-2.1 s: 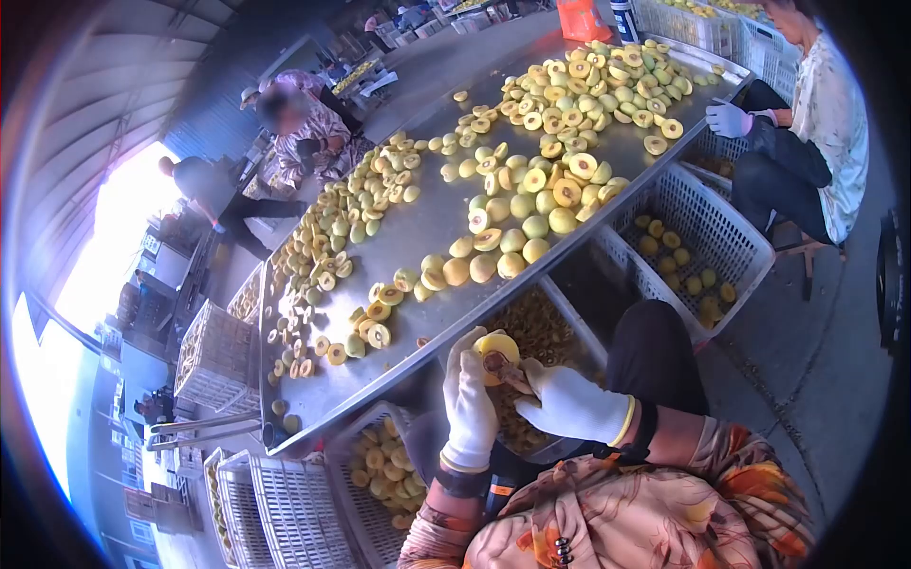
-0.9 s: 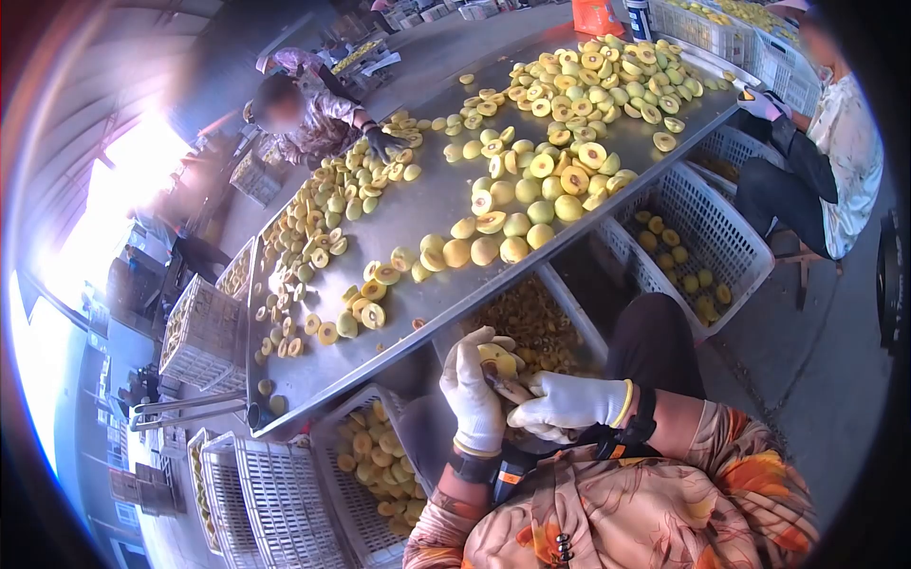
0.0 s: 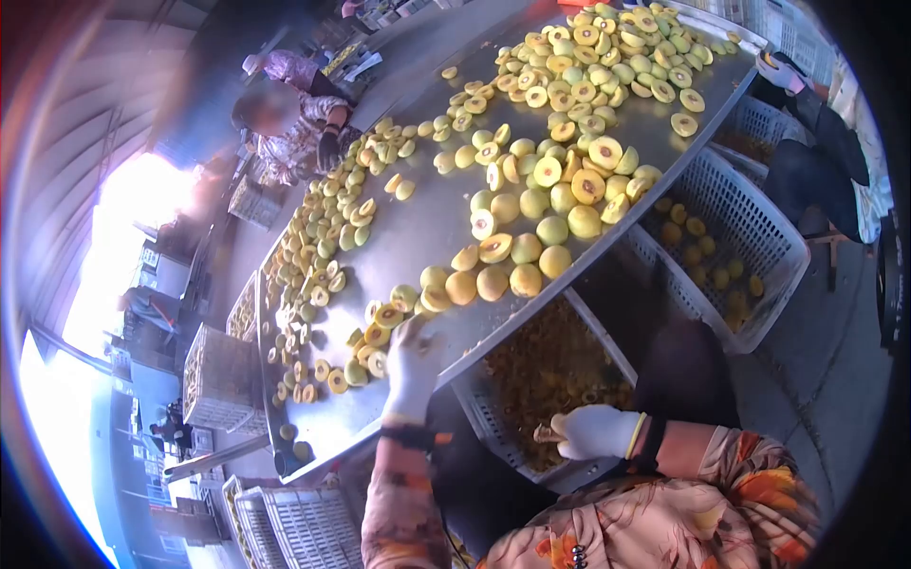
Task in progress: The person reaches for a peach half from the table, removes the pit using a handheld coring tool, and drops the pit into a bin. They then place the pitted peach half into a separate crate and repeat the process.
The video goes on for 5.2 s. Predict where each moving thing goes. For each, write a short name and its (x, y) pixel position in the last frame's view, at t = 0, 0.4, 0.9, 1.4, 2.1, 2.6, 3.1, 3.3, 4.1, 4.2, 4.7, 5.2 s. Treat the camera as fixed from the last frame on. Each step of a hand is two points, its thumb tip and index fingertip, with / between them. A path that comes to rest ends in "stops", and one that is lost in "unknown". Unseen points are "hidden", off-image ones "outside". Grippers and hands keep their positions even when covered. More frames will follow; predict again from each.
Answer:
wooden-handled coring tool: (548, 432) (550, 418) (530, 422) (536, 474) (550, 433) (537, 412) (502, 439) (522, 468) (512, 468) (538, 438) (548, 420) (505, 414)
yellow peach half: (491, 283) (487, 284) (494, 416) (518, 465) hidden hidden hidden hidden hidden hidden hidden hidden
yellow peach half: (436, 297) (436, 297) (436, 297) (436, 297) (436, 297) (422, 318) (458, 463) (486, 514) (402, 478) hidden hidden hidden
orange-yellow peach half: (461, 287) (461, 287) (461, 287) (461, 287) (461, 287) (461, 287) (461, 287) (461, 287) (461, 287) (461, 287) (462, 295) (461, 400)
left hand: (440, 340)/(427, 322) (498, 296)/(485, 269) (464, 440)/(487, 372) (478, 460)/(510, 430) (391, 450)/(377, 444) (440, 321)/(430, 310) (442, 412)/(476, 394) (460, 441)/(492, 421) (386, 440)/(417, 435) (396, 451)/(401, 452) (471, 303)/(455, 279) (430, 398)/(456, 367)
right hand: (562, 447)/(565, 436) (556, 435)/(563, 422) (527, 455)/(530, 433) (536, 509)/(533, 488) (559, 451)/(565, 436) (542, 429)/(547, 414) (502, 470)/(502, 443) (519, 499)/(513, 473) (530, 498)/(534, 501) (553, 456)/(556, 443) (551, 429)/(559, 417) (504, 442)/(513, 420)

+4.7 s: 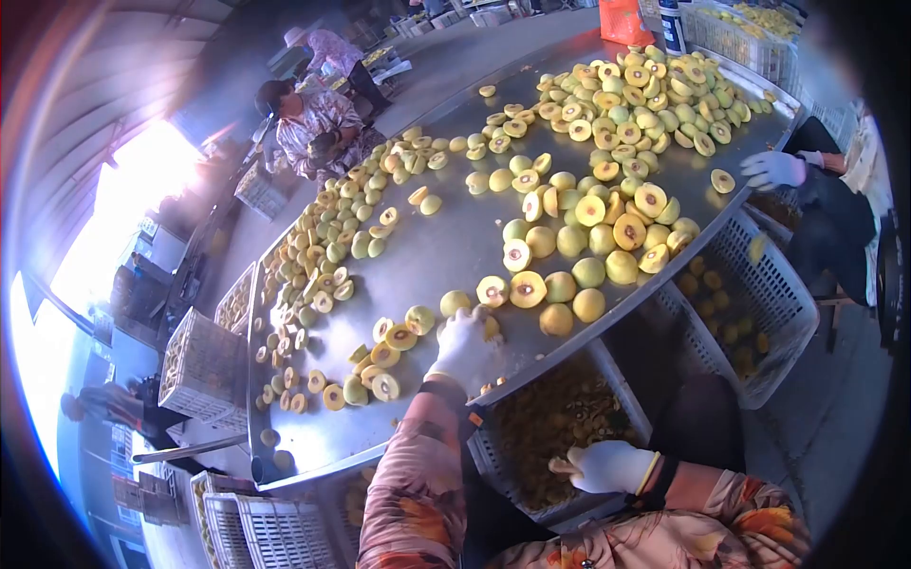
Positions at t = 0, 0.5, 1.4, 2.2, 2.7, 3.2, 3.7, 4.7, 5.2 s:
wooden-handled coring tool: (564, 465) (543, 466) (570, 514) (549, 527) (560, 533) (582, 474) (551, 474) (522, 568) (511, 566)
orange-yellow peach half: (488, 327) (499, 446) (521, 506) (536, 508) (483, 492) hidden hidden hidden hidden
pale yellow peach half: (384, 387) (384, 387) (384, 387) (384, 387) (384, 387) (384, 387) (372, 417) outside (478, 540)
left hand: (497, 338)/(482, 309) (470, 447)/(494, 412) (484, 503)/(511, 477) (517, 508)/(522, 480) (434, 482)/(476, 464) (383, 396)/(366, 385) (359, 406)/(378, 397) outside/(457, 549) (452, 553)/(457, 515)
right hand: (568, 475)/(574, 462) (539, 493)/(550, 471) (561, 540)/(571, 516) (546, 555)/(552, 539) (579, 566)/(570, 565) (576, 496)/(584, 480) (549, 494)/(548, 473) outside outside

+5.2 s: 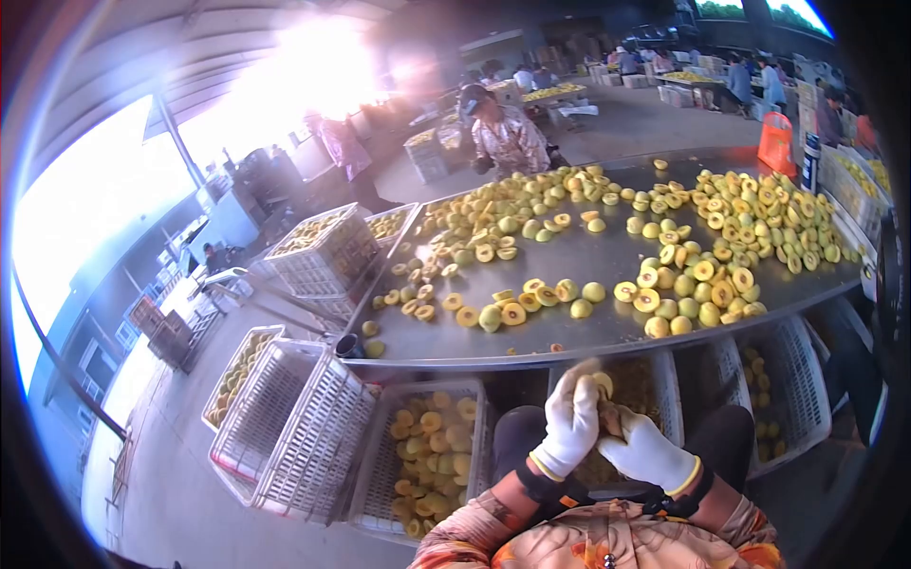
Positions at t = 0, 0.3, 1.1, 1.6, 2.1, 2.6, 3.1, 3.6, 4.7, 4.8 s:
wooden-handled coring tool: (609, 417) (600, 417) (585, 420) (613, 404) (601, 413) (595, 418) (589, 419) (598, 419) (615, 422) (624, 412)
pale yellow peach half: (599, 385) (588, 390) (581, 390) (581, 389) (590, 380) (585, 388) (587, 384) (591, 390) (614, 392) (624, 385)
left hand: (586, 382)/(592, 366) (571, 382)/(582, 367) (564, 379)/(575, 371) (570, 374)/(584, 369) (584, 387)/(593, 359) (571, 374)/(583, 366) (573, 376)/(585, 362) (582, 378)/(587, 367) (605, 365)/(620, 374) (618, 358)/(634, 372)
right hand: (599, 440)/(601, 422) (593, 436)/(591, 417) (581, 439)/(588, 427) (605, 421)/(611, 414) (591, 435)/(596, 425) (587, 438)/(586, 424) (583, 445)/(579, 449) (587, 446)/(584, 441) (608, 453)/(612, 455) (621, 439)/(620, 447)

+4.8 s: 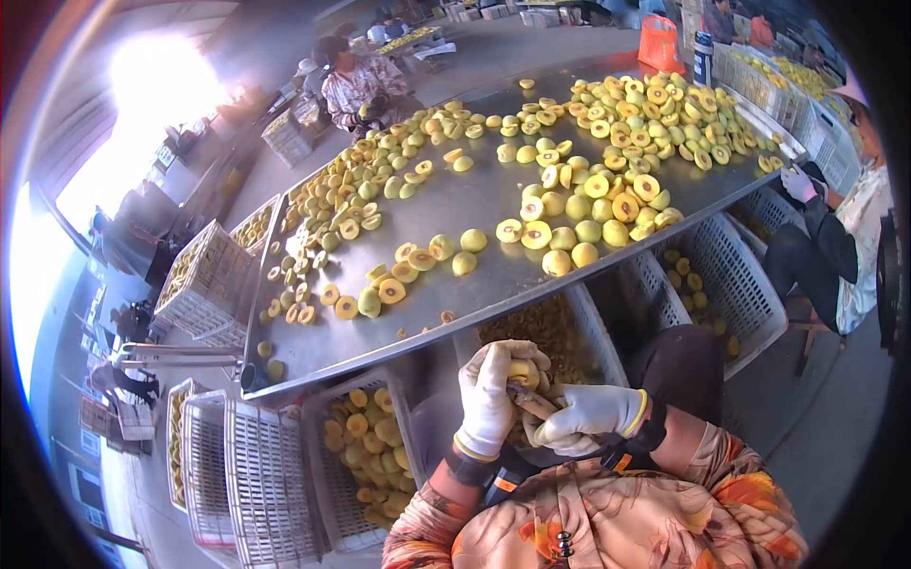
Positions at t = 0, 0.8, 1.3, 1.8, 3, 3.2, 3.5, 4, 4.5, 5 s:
wooden-handled coring tool: (532, 403) (528, 391) (528, 382) (523, 381) (507, 360) (492, 371) (517, 394) (537, 410) (499, 404) (493, 403)
yellow peach half: (391, 290) (391, 290) (391, 290) (371, 296) (407, 315) (458, 343) (497, 366) (485, 373) (475, 379) (469, 378)
left hand: (501, 346)/(531, 351) (378, 399)/(367, 394) (401, 289)/(384, 277) (392, 301)/(376, 300) (402, 302)/(408, 295) (454, 333)/(457, 319) (472, 360)/(483, 338) (497, 359)/(494, 344) (437, 370)/(467, 359) (432, 368)/(461, 360)
right hand: (537, 438)/(540, 444) (538, 414)/(537, 408) (527, 393)/(537, 385) (526, 399)/(534, 390) (507, 383)/(510, 370) (495, 397)/(501, 380) (511, 416)/(520, 401) (522, 424)/(514, 413) (502, 422)/(504, 406) (492, 421)/(497, 409)

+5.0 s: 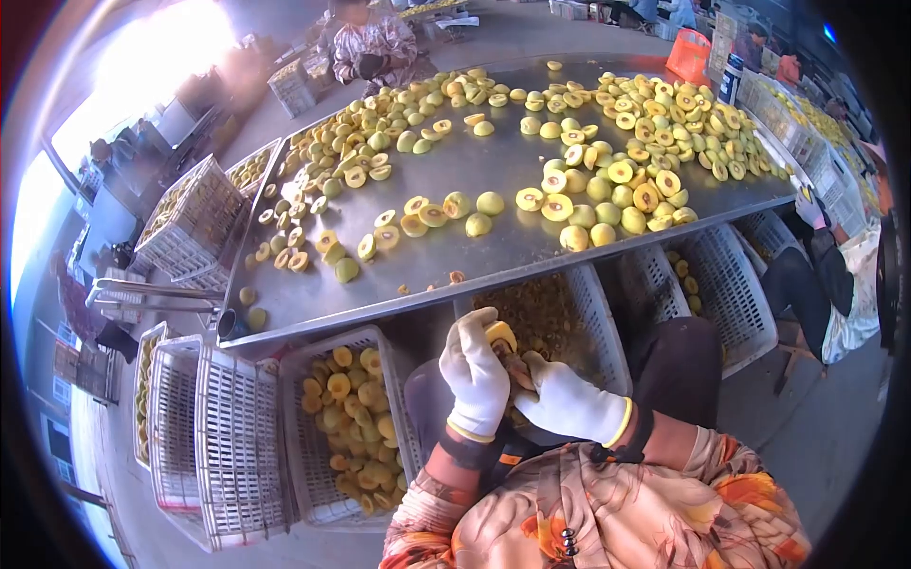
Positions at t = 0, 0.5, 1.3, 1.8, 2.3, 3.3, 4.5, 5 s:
wooden-handled coring tool: (517, 370) (521, 354) (543, 335) (543, 350) (528, 349) (514, 359) (535, 359) (552, 371)
yellow peach half: (498, 339) (504, 321) (526, 310) (529, 312) (515, 305) (504, 315) (528, 324) (410, 353)
left hand: (465, 322)/(491, 318) (467, 300)/(499, 300) (512, 300)/(522, 296) (522, 314)/(521, 290) (505, 308)/(512, 285) (490, 299)/(505, 297) (497, 293)/(541, 319) (363, 334)/(411, 330)
right hand: (514, 389)/(520, 377) (518, 372)/(525, 362) (544, 355)/(549, 344) (534, 375)/(531, 358) (518, 370)/(512, 370) (506, 378)/(499, 369) (539, 393)/(545, 397) (557, 395)/(558, 390)

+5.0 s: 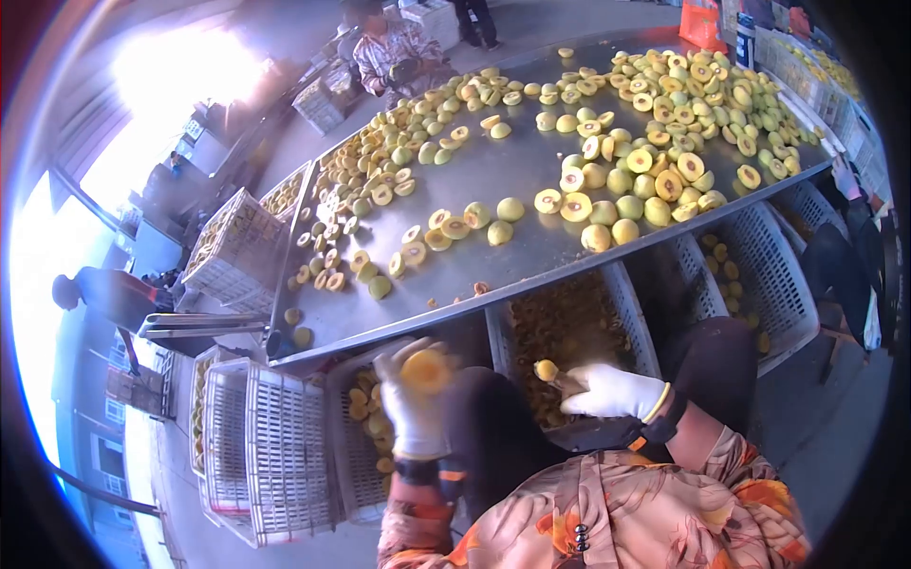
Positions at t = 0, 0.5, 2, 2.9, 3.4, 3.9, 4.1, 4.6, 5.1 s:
wooden-handled coring tool: (564, 383) (568, 374) (578, 377) (584, 346) (591, 359) (581, 377) (577, 372) (565, 370) (574, 368)
yellow-green peach half: (500, 232) (500, 232) (505, 327) hidden hidden hidden hidden hidden hidden
yellow peach half: (455, 228) (455, 228) (455, 228) (467, 227) (567, 321) (579, 343) (571, 337) (558, 326) (567, 327)
left hand: (379, 356)/(425, 349) (486, 252)/(476, 231) (519, 313)/(516, 314) (479, 232)/(471, 213) (541, 291)/(566, 292) (558, 328)/(562, 314) (551, 319)/(558, 310) (531, 303)/(552, 296) (544, 306)/(561, 302)
right hand: (568, 407)/(571, 401) (580, 385)/(579, 381) (588, 419)/(583, 430) (588, 365)/(593, 355) (584, 385)/(595, 368) (573, 409)/(575, 385) (574, 403)/(567, 385) (556, 402)/(553, 394) (568, 402)/(593, 414)

